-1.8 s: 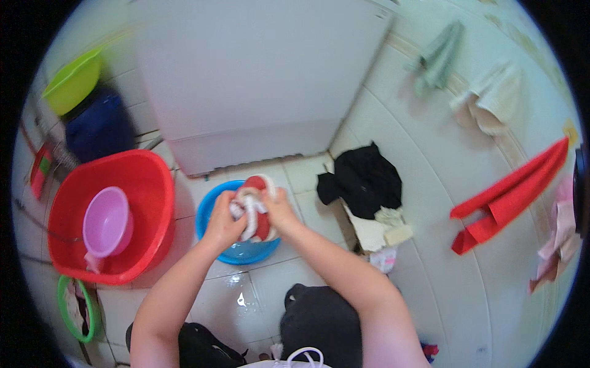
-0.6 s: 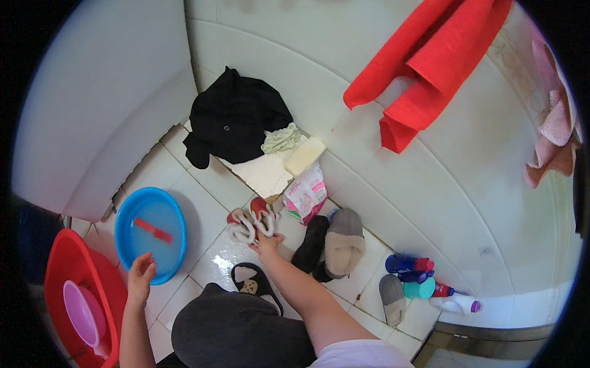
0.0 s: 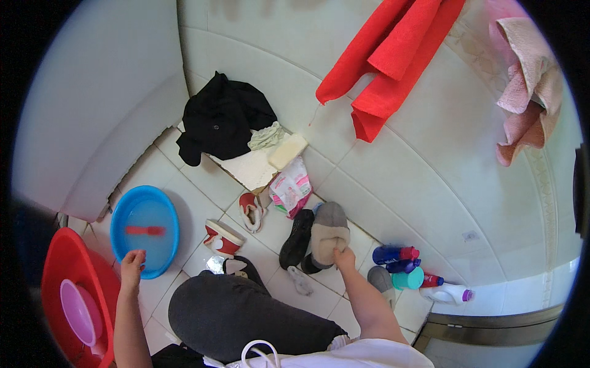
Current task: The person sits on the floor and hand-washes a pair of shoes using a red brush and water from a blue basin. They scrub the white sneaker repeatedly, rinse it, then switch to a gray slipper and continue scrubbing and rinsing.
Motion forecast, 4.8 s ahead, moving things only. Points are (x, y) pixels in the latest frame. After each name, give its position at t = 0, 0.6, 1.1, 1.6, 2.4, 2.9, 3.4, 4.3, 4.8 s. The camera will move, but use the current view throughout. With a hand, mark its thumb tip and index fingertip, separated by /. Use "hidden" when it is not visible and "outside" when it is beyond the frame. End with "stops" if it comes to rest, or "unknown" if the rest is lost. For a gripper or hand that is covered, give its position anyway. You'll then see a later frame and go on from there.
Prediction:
gray slipper with beige cuff: (329, 234) (273, 222) (320, 227) (130, 216) (106, 262) (125, 253) (122, 258) (139, 268) (143, 276)
gray slipper with beige cuff: (382, 282) (382, 282) (382, 282) (382, 282) (367, 292) (253, 230) (205, 248) stops
red scrub brush: (145, 230) (145, 230) (145, 230) (145, 230) (145, 230) (145, 230) (145, 230) (157, 235) (160, 248)
left hand: (139, 251)/(143, 255) (152, 253)/(155, 253) (134, 247)/(140, 255) (130, 240)/(129, 228) (102, 274)/(108, 269) (112, 275)/(114, 268) (111, 270)/(116, 265) (140, 288)/(136, 280) (135, 268)/(142, 264)
right hand: (334, 247)/(344, 249) (303, 239)/(306, 235) (340, 250)/(343, 248) (259, 251)/(259, 234) (373, 291)/(372, 289) (280, 232)/(280, 227) (138, 235)/(136, 223) (150, 235)/(159, 235) (157, 252)/(159, 246)

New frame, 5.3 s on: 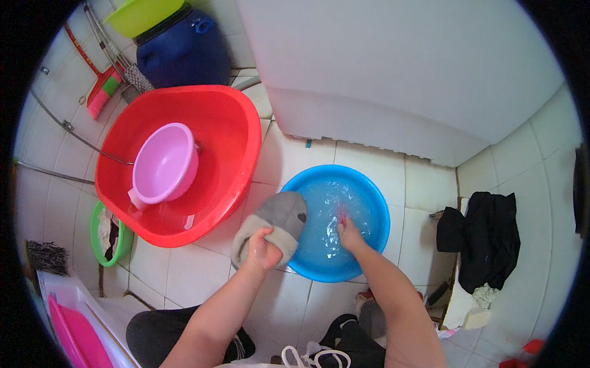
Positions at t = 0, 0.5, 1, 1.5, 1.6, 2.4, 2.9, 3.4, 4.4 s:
gray slipper with beige cuff: (272, 229) (282, 242) (284, 243) (267, 234) (273, 236) (277, 234) (272, 232) (278, 240) (298, 251)
red scrub brush: (342, 217) (291, 230) (291, 236) (339, 222) (324, 217) (327, 215) (293, 229) (291, 228) (367, 212)
left hand: (269, 225)/(278, 217) (271, 224)/(294, 219) (268, 228)/(292, 223) (292, 239)/(281, 233) (297, 245)/(288, 234) (295, 247)/(297, 241) (284, 232)/(287, 226) (278, 237)/(289, 226) (317, 286)/(315, 261)
right hand: (340, 223)/(345, 209) (304, 238)/(296, 221) (304, 243)/(300, 229) (339, 231)/(339, 212) (328, 236)/(326, 216) (330, 221)/(325, 210) (312, 240)/(306, 221) (309, 238)/(302, 222) (360, 227)/(370, 194)

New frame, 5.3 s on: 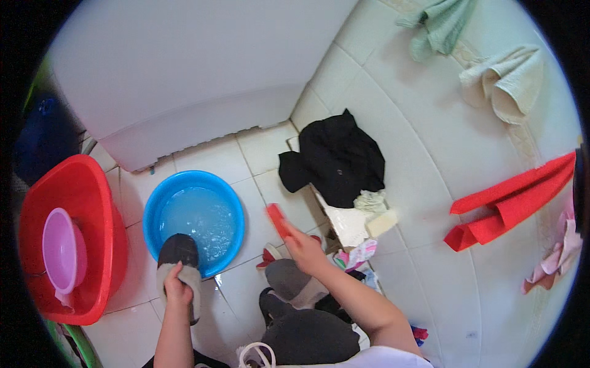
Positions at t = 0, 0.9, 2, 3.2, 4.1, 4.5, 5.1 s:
red scrub brush: (279, 223) (377, 227) (186, 259) (180, 257) (180, 266) (186, 243) (170, 280)
left hand: (176, 263)/(178, 255) (171, 266)/(174, 255) (162, 263)/(179, 250) (200, 278)/(203, 286) (201, 275)/(198, 268) (205, 275)/(202, 268) (206, 270)/(202, 262)
right hand: (291, 240)/(288, 221) (388, 234)/(389, 222) (201, 256)/(193, 247) (193, 259)/(181, 252) (198, 259)/(187, 249) (198, 258)/(192, 248) (181, 277)/(184, 271)

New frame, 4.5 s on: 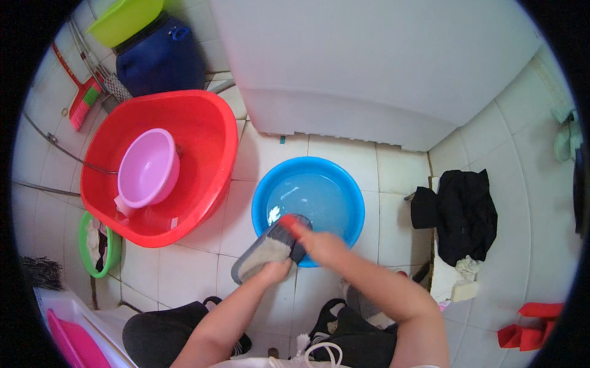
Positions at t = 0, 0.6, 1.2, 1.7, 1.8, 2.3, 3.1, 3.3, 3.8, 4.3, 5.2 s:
gray slipper with beige cuff: (270, 249) (276, 244) (274, 252) (276, 249) (278, 242) (274, 241) (270, 240) (278, 248) (266, 233) (274, 241) (267, 240)
red scrub brush: (292, 225) (256, 250) (300, 219) (306, 214) (262, 252) (266, 245) (276, 256) (292, 206) (284, 231) (275, 230) (308, 218)
left hand: (290, 260)/(289, 251) (294, 256)/(293, 246) (293, 260)/(295, 249) (293, 255)/(294, 246) (296, 258)/(297, 250) (290, 258)/(291, 247) (239, 226)/(275, 219) (251, 229)/(282, 223) (248, 221)/(270, 214) (255, 228)/(278, 221) (274, 230)/(282, 229)
right hand: (297, 245)/(295, 232) (270, 254)/(274, 248) (287, 236)/(287, 230) (289, 235)/(290, 231) (292, 233)/(294, 225) (287, 247)/(280, 234) (293, 262)/(283, 248) (301, 223)/(297, 205) (299, 243)/(291, 225) (283, 242)/(274, 228) (310, 227)/(309, 213)

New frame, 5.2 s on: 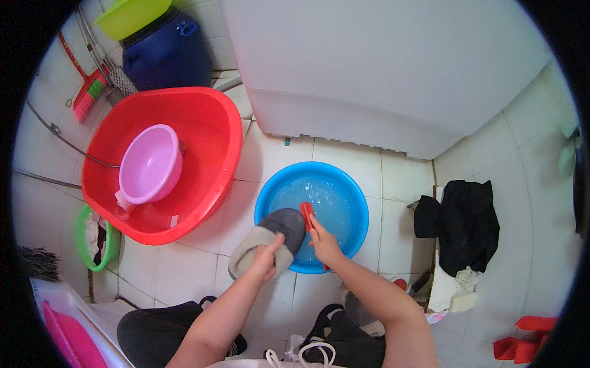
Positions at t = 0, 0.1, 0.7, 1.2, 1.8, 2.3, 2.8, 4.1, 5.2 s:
red scrub brush: (310, 222) (306, 222) (267, 242) (282, 230) (294, 227) (298, 222) (308, 222) (293, 231) (273, 245)
left hand: (276, 233)/(283, 231) (293, 251)/(285, 247) (252, 226)/(274, 220) (249, 227)/(272, 219) (289, 262)/(292, 248) (291, 264)/(294, 251) (288, 259)/(292, 248) (255, 232)/(275, 227) (258, 226)/(273, 227)
right hand: (311, 231)/(311, 217) (308, 232)/(308, 218) (284, 250)/(276, 233) (289, 250)/(283, 230) (293, 246)/(287, 229) (298, 240)/(291, 228) (304, 238)/(301, 231) (293, 248)/(287, 231) (289, 255)/(282, 238)

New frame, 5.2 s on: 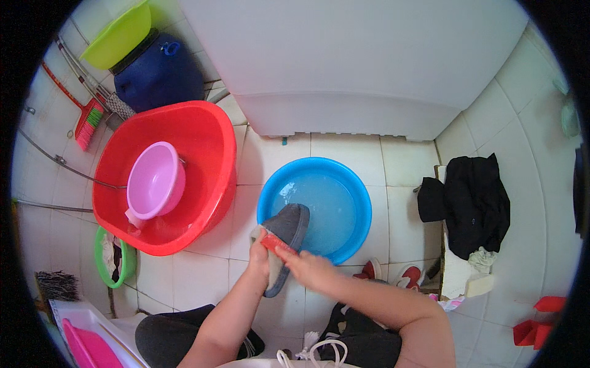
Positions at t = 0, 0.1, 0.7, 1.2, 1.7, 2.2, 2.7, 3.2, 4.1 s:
red scrub brush: (277, 245) (296, 224) (354, 229) (468, 290) (476, 278) (288, 215) (292, 231) (280, 250) (306, 219)
left hand: (263, 228)/(279, 227) (267, 230)/(281, 228) (259, 229)/(270, 229) (262, 222)/(273, 222) (262, 227)/(274, 229) (274, 229)/(277, 231) (276, 228)/(278, 229) (272, 232)/(279, 230) (267, 235)/(280, 231)
right hand: (294, 253)/(285, 237) (301, 246)/(294, 229) (356, 242)/(360, 223) (468, 303)/(475, 289) (468, 291)/(473, 276) (299, 247)/(289, 229) (305, 243)/(300, 226) (298, 259)/(289, 239) (304, 240)/(306, 234)

